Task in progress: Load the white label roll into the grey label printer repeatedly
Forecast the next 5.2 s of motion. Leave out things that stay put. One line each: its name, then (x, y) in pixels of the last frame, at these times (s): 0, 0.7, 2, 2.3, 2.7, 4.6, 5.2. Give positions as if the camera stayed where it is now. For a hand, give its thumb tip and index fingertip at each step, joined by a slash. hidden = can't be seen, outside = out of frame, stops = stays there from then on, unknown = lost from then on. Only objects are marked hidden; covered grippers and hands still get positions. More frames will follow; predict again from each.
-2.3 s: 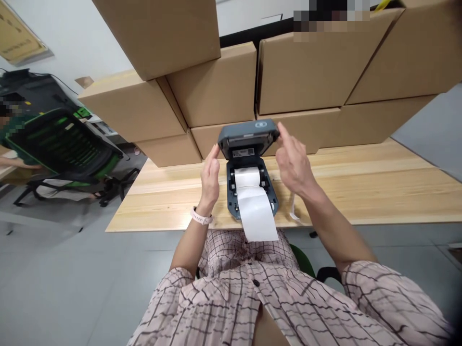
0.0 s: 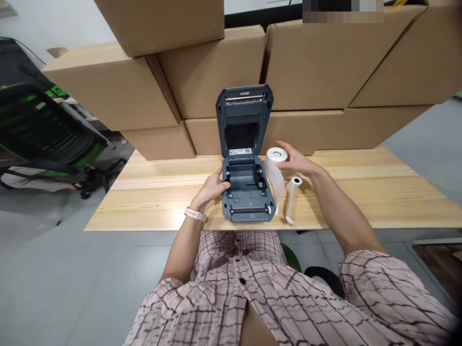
grey label printer: (245, 161) (245, 158) (246, 158) (245, 157) (245, 157) hidden (246, 184)
small white label roll: (295, 185) (335, 198) (245, 186) stops
left hand: (228, 186)/(231, 167) (228, 187)/(232, 168) (230, 186)/(227, 167) (230, 185)/(226, 167) (231, 185)/(227, 167) (217, 181)/(213, 176) (244, 196)/(224, 171)
right hand: (275, 164)/(277, 141) (303, 205)/(279, 197) (245, 210)/(234, 192) (257, 239)/(235, 202) (250, 215)/(236, 209) unknown

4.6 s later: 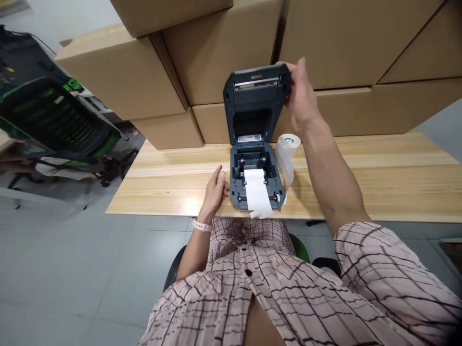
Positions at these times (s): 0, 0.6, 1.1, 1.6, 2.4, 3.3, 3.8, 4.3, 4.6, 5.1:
grey label printer: hidden (254, 172) (255, 172) (254, 172) (258, 164) (257, 150) (257, 153) (254, 148) stops
small white label roll: (254, 175) (254, 175) (254, 175) (254, 175) (254, 175) (253, 174) (260, 156) (256, 132) (282, 128) (313, 168)
left hand: (224, 169)/(220, 164) (251, 183)/(231, 159) (230, 197)/(219, 186) (272, 210)/(270, 226) (218, 162)/(227, 141) (238, 172)/(235, 145) (235, 174)/(229, 141) (235, 174)/(228, 141) (236, 174)/(229, 143) (236, 172)/(231, 145)

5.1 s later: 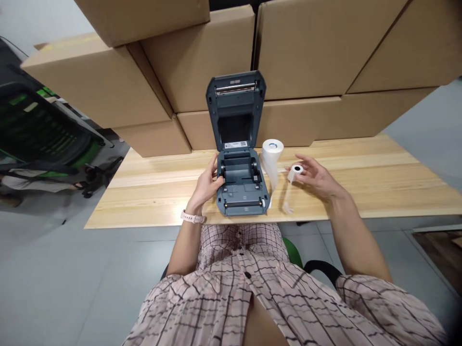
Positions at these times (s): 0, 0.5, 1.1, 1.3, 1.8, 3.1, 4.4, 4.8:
grey label printer: (239, 152) (240, 152) (239, 153) (239, 150) (241, 151) (239, 152) (242, 177) (241, 176)
large white label roll: (271, 152) (271, 152) (289, 137) (245, 165) (238, 173) stops
left hand: (224, 179)/(218, 152) (223, 178)/(219, 151) (222, 179)/(219, 152) (222, 178)/(217, 152) (222, 178)/(217, 152) (223, 175)/(219, 159) (233, 182)/(212, 156) (230, 191)/(214, 170)
right hand: (295, 177)/(294, 157) (296, 161)/(294, 142) (283, 143)/(269, 132) (246, 178)/(237, 159) (231, 184)/(230, 170) (234, 229)/(224, 205) (260, 190)/(268, 162) (261, 194)/(264, 167)

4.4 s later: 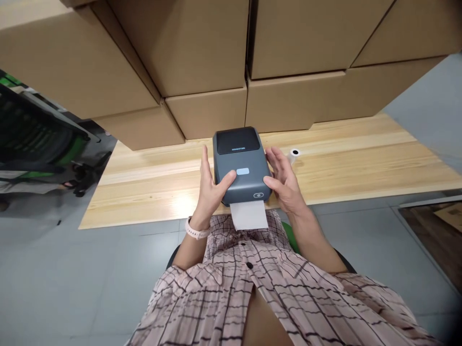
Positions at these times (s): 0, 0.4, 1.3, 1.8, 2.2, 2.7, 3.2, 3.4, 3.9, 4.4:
grey label printer: (241, 165) (240, 164) (241, 167) (241, 166) (241, 166) (243, 158) (237, 139) stops
large white label roll: (236, 162) (236, 162) (236, 162) (236, 162) (236, 162) (236, 162) (236, 162) (236, 162) (236, 160) (280, 122)
left hand: (233, 171)/(207, 145) (230, 181)/(211, 160) (250, 218)/(244, 231) (215, 199)/(219, 207) (220, 196)/(213, 176) (199, 172)/(208, 149) (223, 158)/(216, 145) (226, 169)/(215, 148) (224, 171)/(220, 142) (226, 169)/(220, 140)
right hand: (261, 178)/(268, 148) (262, 182)/(264, 154) (262, 182)/(266, 152) (239, 196)/(238, 185) (270, 190)/(268, 166) (288, 167)/(275, 131) (246, 87)/(259, 51) (239, 102)/(255, 50) (235, 172)/(223, 151) (277, 132)/(265, 94)

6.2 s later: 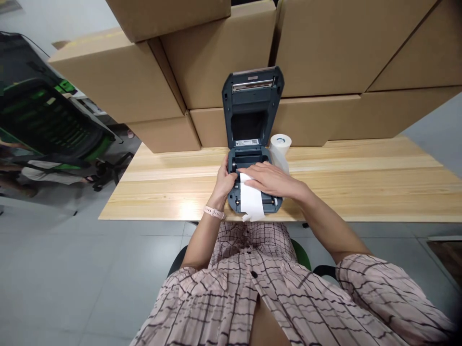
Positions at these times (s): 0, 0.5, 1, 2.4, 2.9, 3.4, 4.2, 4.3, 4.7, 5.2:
grey label printer: (251, 148) (251, 148) (251, 148) (252, 148) (253, 175) (253, 175) (254, 175) (253, 175) (255, 174) (254, 159)
left hand: (237, 177)/(235, 151) (238, 177)/(234, 152) (242, 174)/(231, 151) (253, 193)/(225, 170) (225, 187)/(214, 169) (244, 190)/(227, 171) (271, 219)/(266, 231) (268, 223)/(263, 235) (212, 196)/(215, 207) (235, 176)/(229, 168)
right hand: (244, 183)/(236, 175) (251, 224)/(238, 197) (261, 213)/(236, 200) (303, 68)/(285, 64) (278, 188)/(262, 180) (275, 194)/(258, 186) (269, 194)/(256, 185) (263, 195)/(254, 186) (268, 202)/(263, 177) (279, 134)/(278, 96)

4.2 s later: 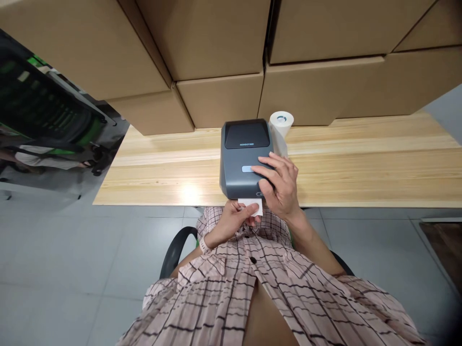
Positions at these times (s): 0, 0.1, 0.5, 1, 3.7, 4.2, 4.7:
grey label printer: (246, 159) (246, 160) (247, 159) (246, 140) hidden (247, 128) (246, 128)
large white label roll: (280, 125) (280, 125) (280, 125) (280, 125) (245, 147) (244, 154) (245, 151)
left hand: (263, 205)/(258, 217) (260, 209)/(255, 220) (202, 183)/(206, 193) (227, 161)/(222, 151) unknown
right hand: (262, 179)/(249, 170) (255, 180)/(246, 171) (260, 188)/(256, 161) (274, 108)/(275, 54) (248, 166)/(238, 146) (232, 167)/(235, 151) (245, 200)/(232, 186)

